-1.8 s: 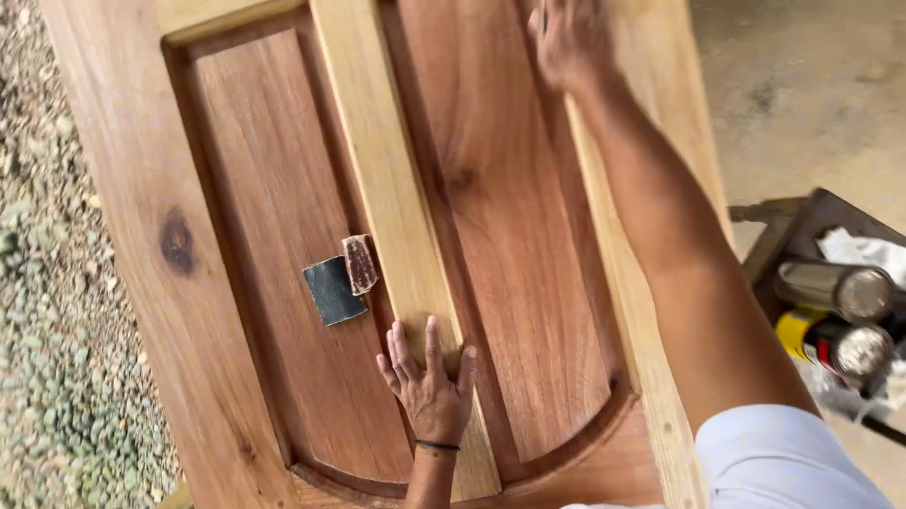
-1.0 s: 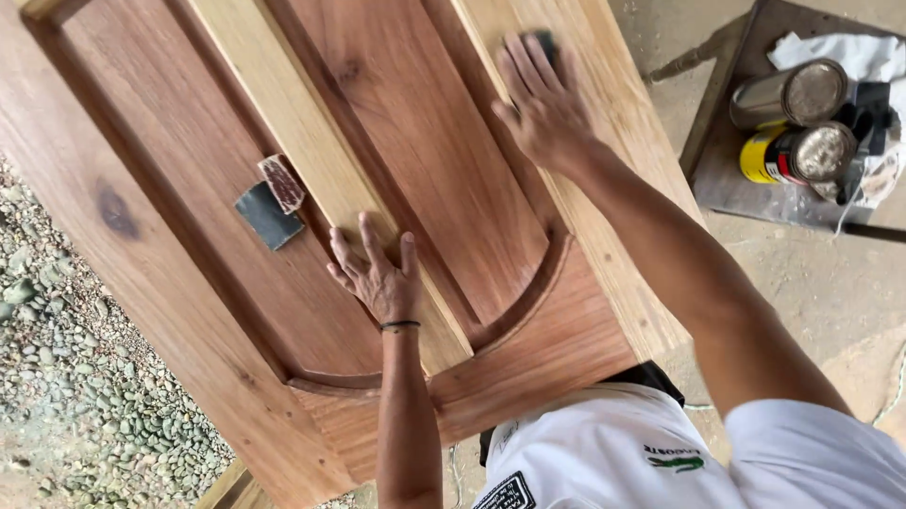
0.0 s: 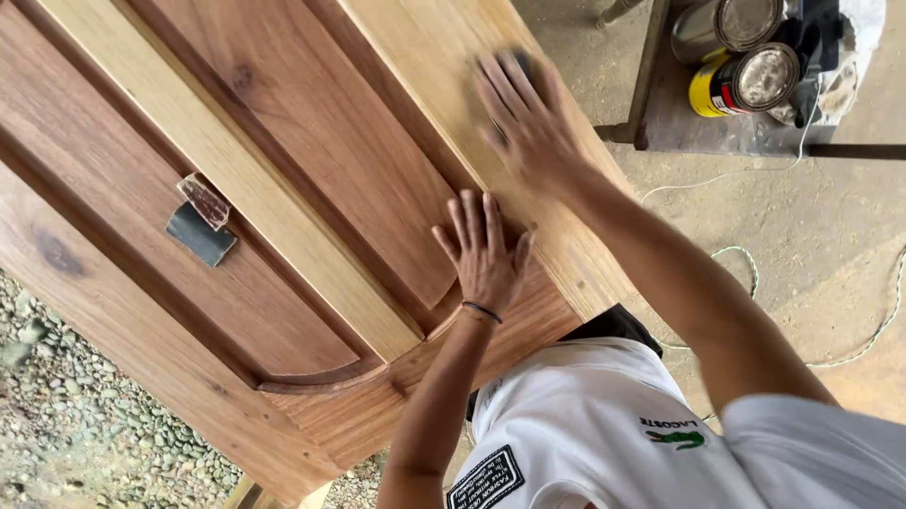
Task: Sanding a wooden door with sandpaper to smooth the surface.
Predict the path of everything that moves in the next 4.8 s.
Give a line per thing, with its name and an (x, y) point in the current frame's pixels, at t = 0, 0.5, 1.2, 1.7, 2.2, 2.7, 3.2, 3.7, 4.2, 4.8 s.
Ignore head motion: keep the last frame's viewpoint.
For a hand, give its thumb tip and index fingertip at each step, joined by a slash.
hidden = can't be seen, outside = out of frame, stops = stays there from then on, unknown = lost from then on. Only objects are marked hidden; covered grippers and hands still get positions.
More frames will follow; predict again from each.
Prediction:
folded dark sandpaper piece: (517, 71) (519, 19) (599, 122) (594, 120) (524, 6) (610, 230) (552, 219) (466, 136) (435, 345) (406, 367)
left hand: (527, 234)/(484, 195) (536, 230)/(489, 194) (534, 232)/(486, 191) (539, 236)/(493, 195) (538, 232)/(490, 196) (536, 299)/(505, 258) (517, 339)/(489, 298) (487, 360)/(464, 322) (427, 394)/(400, 361) (307, 431)/(269, 428)
right hand: (479, 127)/(478, 72) (484, 79)/(485, 25) (565, 172)/(563, 129) (572, 152)/(577, 114) (491, 79)/(503, 15) (565, 271)/(578, 228) (518, 265)/(521, 216) (442, 194)/(438, 145) (434, 388)/(421, 361) (422, 410)/(397, 374)

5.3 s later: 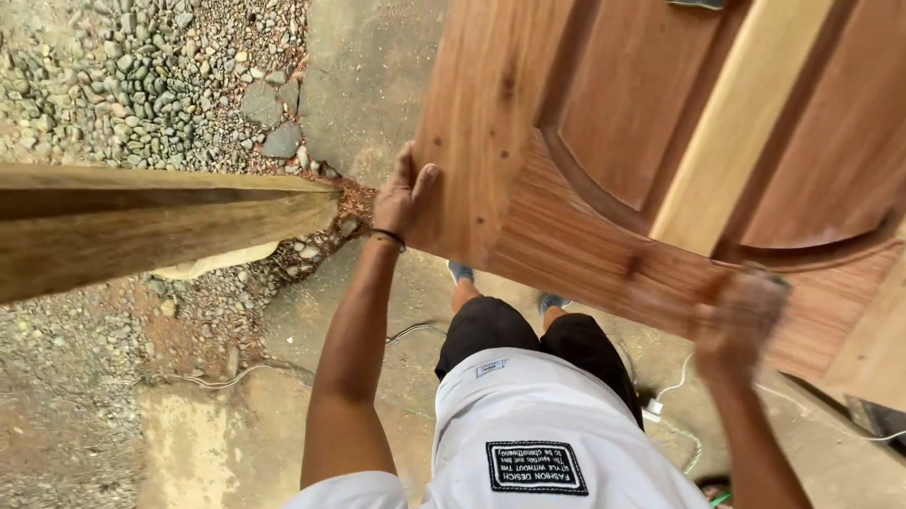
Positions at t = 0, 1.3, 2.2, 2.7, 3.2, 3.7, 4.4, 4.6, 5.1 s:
folded dark sandpaper piece: (762, 280) (467, 4) (484, 57) outside (487, 127) outside outside outside outside
left hand: (436, 167)/(413, 139) (385, 156)/(418, 167) (420, 20)/(428, 12) outside outside outside outside outside outside
right hand: (699, 302)/(738, 274) (432, 54)/(447, 8) (445, 78)/(463, 43) (484, 24)/outside (450, 137)/(471, 116) outside outside outside outside

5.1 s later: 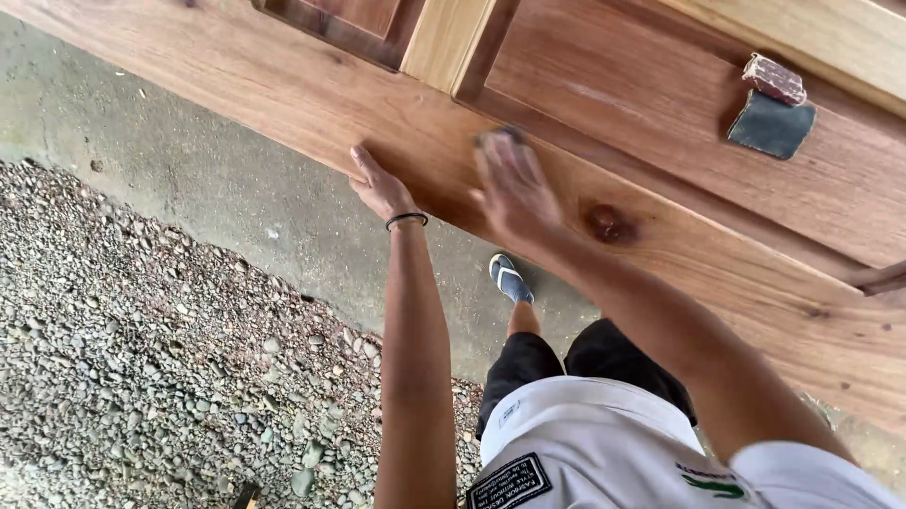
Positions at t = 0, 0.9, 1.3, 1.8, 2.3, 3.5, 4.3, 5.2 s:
folded dark sandpaper piece: (500, 141) (465, 158) (702, 298) (629, 210) (589, 190) outside outside (44, 11)
left hand: (354, 144)/(347, 164) (353, 143)/(350, 164) (357, 144)/(358, 154) (365, 147)/(349, 166) (446, 138)/(415, 100) (71, 24)/(56, 45) (77, 33)/(63, 51) outside/(22, 17)
right hand: (479, 189)/(482, 150) (453, 216)/(451, 175) (642, 325)/(668, 292) (611, 240)/(613, 215) (582, 232)/(572, 203) (165, 35)/outside (129, 23)/outside (70, 56)/(40, 38)

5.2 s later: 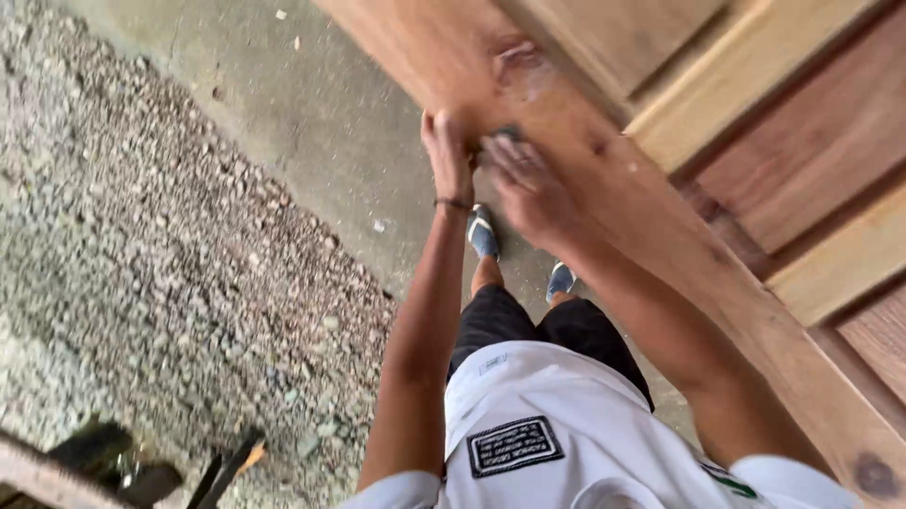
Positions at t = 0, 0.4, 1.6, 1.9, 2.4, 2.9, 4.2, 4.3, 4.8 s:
folded dark sandpaper piece: (503, 139) (643, 234) (629, 119) (643, 139) (597, 62) (587, 50) outside outside outside
left hand: (444, 117)/(447, 111) (400, 45)/(374, 56) outside/(337, 11) outside/(332, 12) (347, 8)/(323, 24) outside outside outside outside
right hand: (502, 183)/(484, 159) (600, 262)/(619, 229) (569, 157)/(598, 115) (585, 175)/(612, 138) (574, 96)/(574, 65) (573, 86)/(567, 62) outside outside outside

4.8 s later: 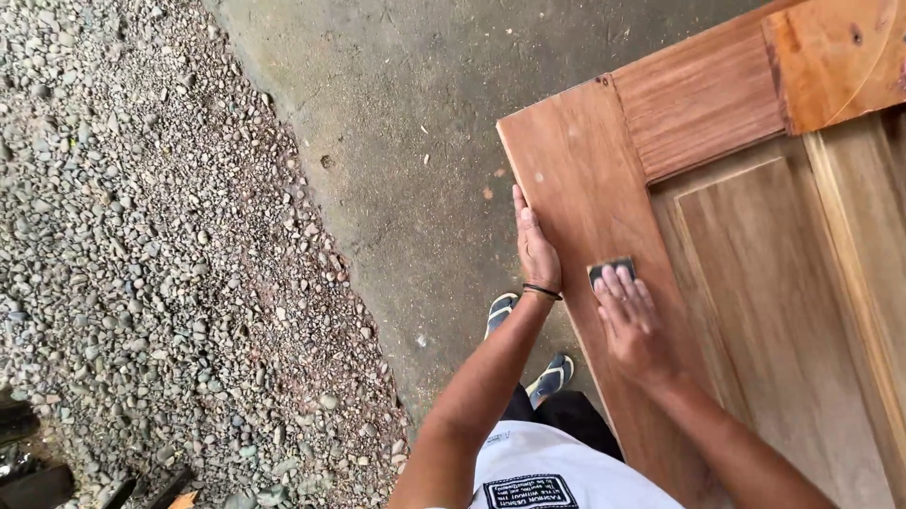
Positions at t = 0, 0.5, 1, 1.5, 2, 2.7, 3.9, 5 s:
folded dark sandpaper piece: (612, 274) (556, 174) (636, 191) (733, 57) (752, 40) (732, 119) (872, 358) (828, 303)
left hand: (525, 214)/(515, 188) (502, 189)/(514, 180) (560, 155)/(525, 117) (570, 151)/(535, 111) (574, 152)/(543, 112) (571, 149)/(543, 110) (565, 149)/(541, 112) (562, 150)/(537, 115)
right hand: (597, 305)/(593, 276) (529, 219)/(530, 186) (599, 221)/(609, 195) (671, 86)/(699, 55) (688, 73)/(723, 37) (686, 144)/(716, 114) (829, 352)/(850, 333) (799, 310)/(803, 294)

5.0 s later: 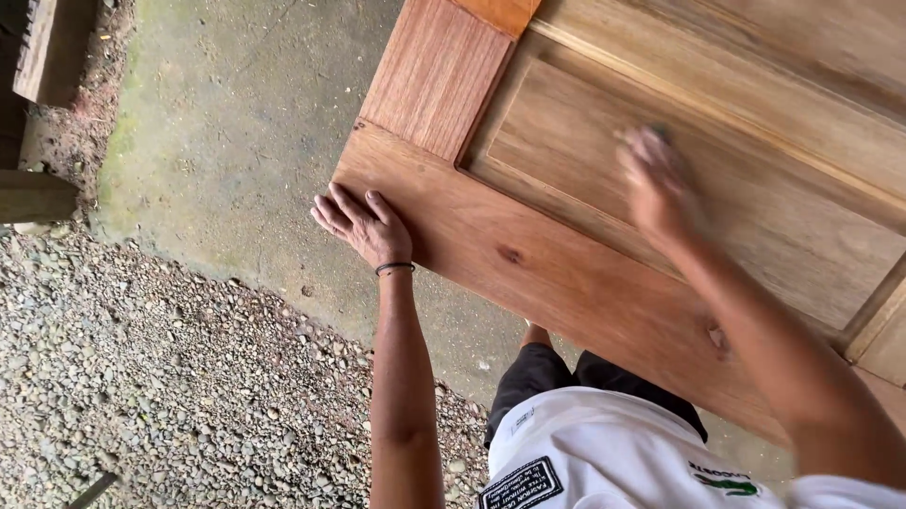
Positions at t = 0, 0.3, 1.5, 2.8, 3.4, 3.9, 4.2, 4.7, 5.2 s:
folded dark sandpaper piece: (644, 139) (656, 149) (633, 226) (758, 286) (692, 248) (871, 286) (658, 177) (810, 216) (888, 201)
left hand: (368, 194)/(330, 186) (370, 195)/(331, 189) (373, 198)/(333, 191) (369, 192)/(333, 187) (580, 216)/(544, 188) (633, 237)/(587, 205) (588, 236)/(584, 202) (595, 137)/(549, 99) (587, 91)/(544, 53)
right hand: (633, 159)/(618, 149) (633, 162)/(621, 170) (631, 256)/(610, 240) (750, 301)/(730, 293) (701, 280)/(677, 268) (838, 309)/(825, 297) (651, 209)/(639, 191) (761, 237)/(768, 214) (871, 221)/(860, 197)

